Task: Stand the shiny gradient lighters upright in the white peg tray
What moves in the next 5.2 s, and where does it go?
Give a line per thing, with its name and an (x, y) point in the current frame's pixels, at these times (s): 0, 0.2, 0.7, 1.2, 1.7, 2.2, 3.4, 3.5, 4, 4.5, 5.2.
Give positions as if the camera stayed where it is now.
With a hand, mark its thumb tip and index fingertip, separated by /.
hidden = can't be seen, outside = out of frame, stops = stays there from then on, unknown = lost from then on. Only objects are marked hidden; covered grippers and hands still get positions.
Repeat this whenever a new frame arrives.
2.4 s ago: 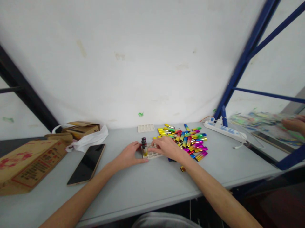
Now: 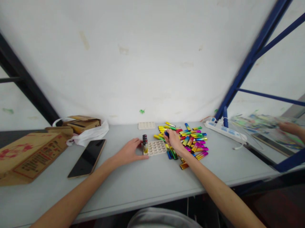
blue-gold gradient lighter: (165, 133) (164, 133) (148, 149) (145, 151) stops
amber-gold gradient lighter: hidden hidden hidden hidden hidden (176, 120) (169, 124) (168, 124) (163, 133) (158, 136) (150, 141)

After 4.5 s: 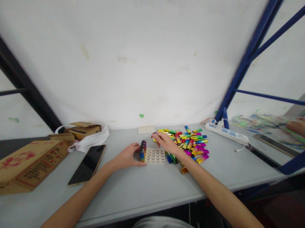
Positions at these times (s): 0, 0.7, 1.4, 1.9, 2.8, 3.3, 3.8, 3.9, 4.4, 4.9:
amber-gold gradient lighter: (156, 141) (148, 146) stops
green-gold gradient lighter: hidden hidden (154, 141) (159, 135) (161, 139) (160, 139) (152, 148) (149, 148) stops
right hand: (153, 135)/(154, 142) (148, 148)/(151, 147) (155, 144)/(158, 143) (157, 131)/(161, 135) (155, 136)/(161, 143) (155, 138)/(160, 143) (149, 144)/(156, 148) (148, 147)/(154, 149) (162, 138)/(165, 140) (168, 148)/(169, 148)

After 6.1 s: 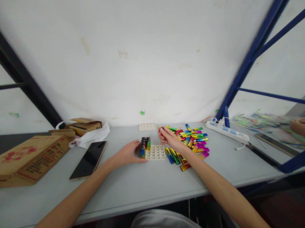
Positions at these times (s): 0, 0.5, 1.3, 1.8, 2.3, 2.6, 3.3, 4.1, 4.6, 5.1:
red-gold gradient lighter: (162, 132) (165, 135) (157, 137) (149, 147) stops
silver-gold gradient lighter: hidden hidden hidden hidden hidden (170, 128) (167, 122) (167, 129) (163, 136) (161, 135)
right hand: (160, 129)/(160, 135) (162, 126)/(166, 138) (153, 135)/(155, 139) (147, 145)/(152, 147) (160, 133)/(164, 139) (171, 129)/(169, 129) (167, 123)/(166, 124) (167, 120)/(166, 134) (160, 129)/(165, 140) (159, 128)/(159, 140)

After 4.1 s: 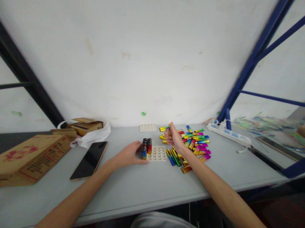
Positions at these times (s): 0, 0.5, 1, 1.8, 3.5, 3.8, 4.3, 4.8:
silver-gold gradient lighter: (168, 130) (164, 137) (162, 137) (150, 152) stops
blue-gold gradient lighter: hidden hidden hidden hidden (167, 132) (162, 140) (163, 140) (156, 155)
right hand: (168, 122)/(167, 135) (161, 130)/(166, 142) (161, 129)/(160, 142) (148, 152)/(151, 152) (165, 126)/(165, 131) (159, 133)/(164, 144) (160, 131)/(163, 143) (150, 151)/(155, 151)

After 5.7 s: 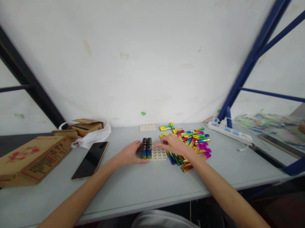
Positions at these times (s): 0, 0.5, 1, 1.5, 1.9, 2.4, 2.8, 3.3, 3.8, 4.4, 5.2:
green-gold gradient lighter: (165, 129) (164, 129) (167, 124) (170, 128) (167, 135) (166, 136) (157, 143) (154, 145) stops
right hand: (155, 145)/(163, 148) (167, 129)/(164, 130) (169, 125)/(167, 125) (166, 126)/(166, 132) (161, 134)/(167, 140) (159, 134)/(164, 140) (155, 138)/(160, 145) (153, 150)/(159, 150) (164, 136)/(162, 136) (169, 136)/(169, 137) unknown

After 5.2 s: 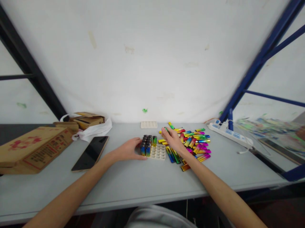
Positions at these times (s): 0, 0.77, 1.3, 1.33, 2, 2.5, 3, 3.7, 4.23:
green-gold gradient lighter: hidden (167, 133) (165, 133) (165, 134) (155, 145) (155, 144) (152, 142) stops

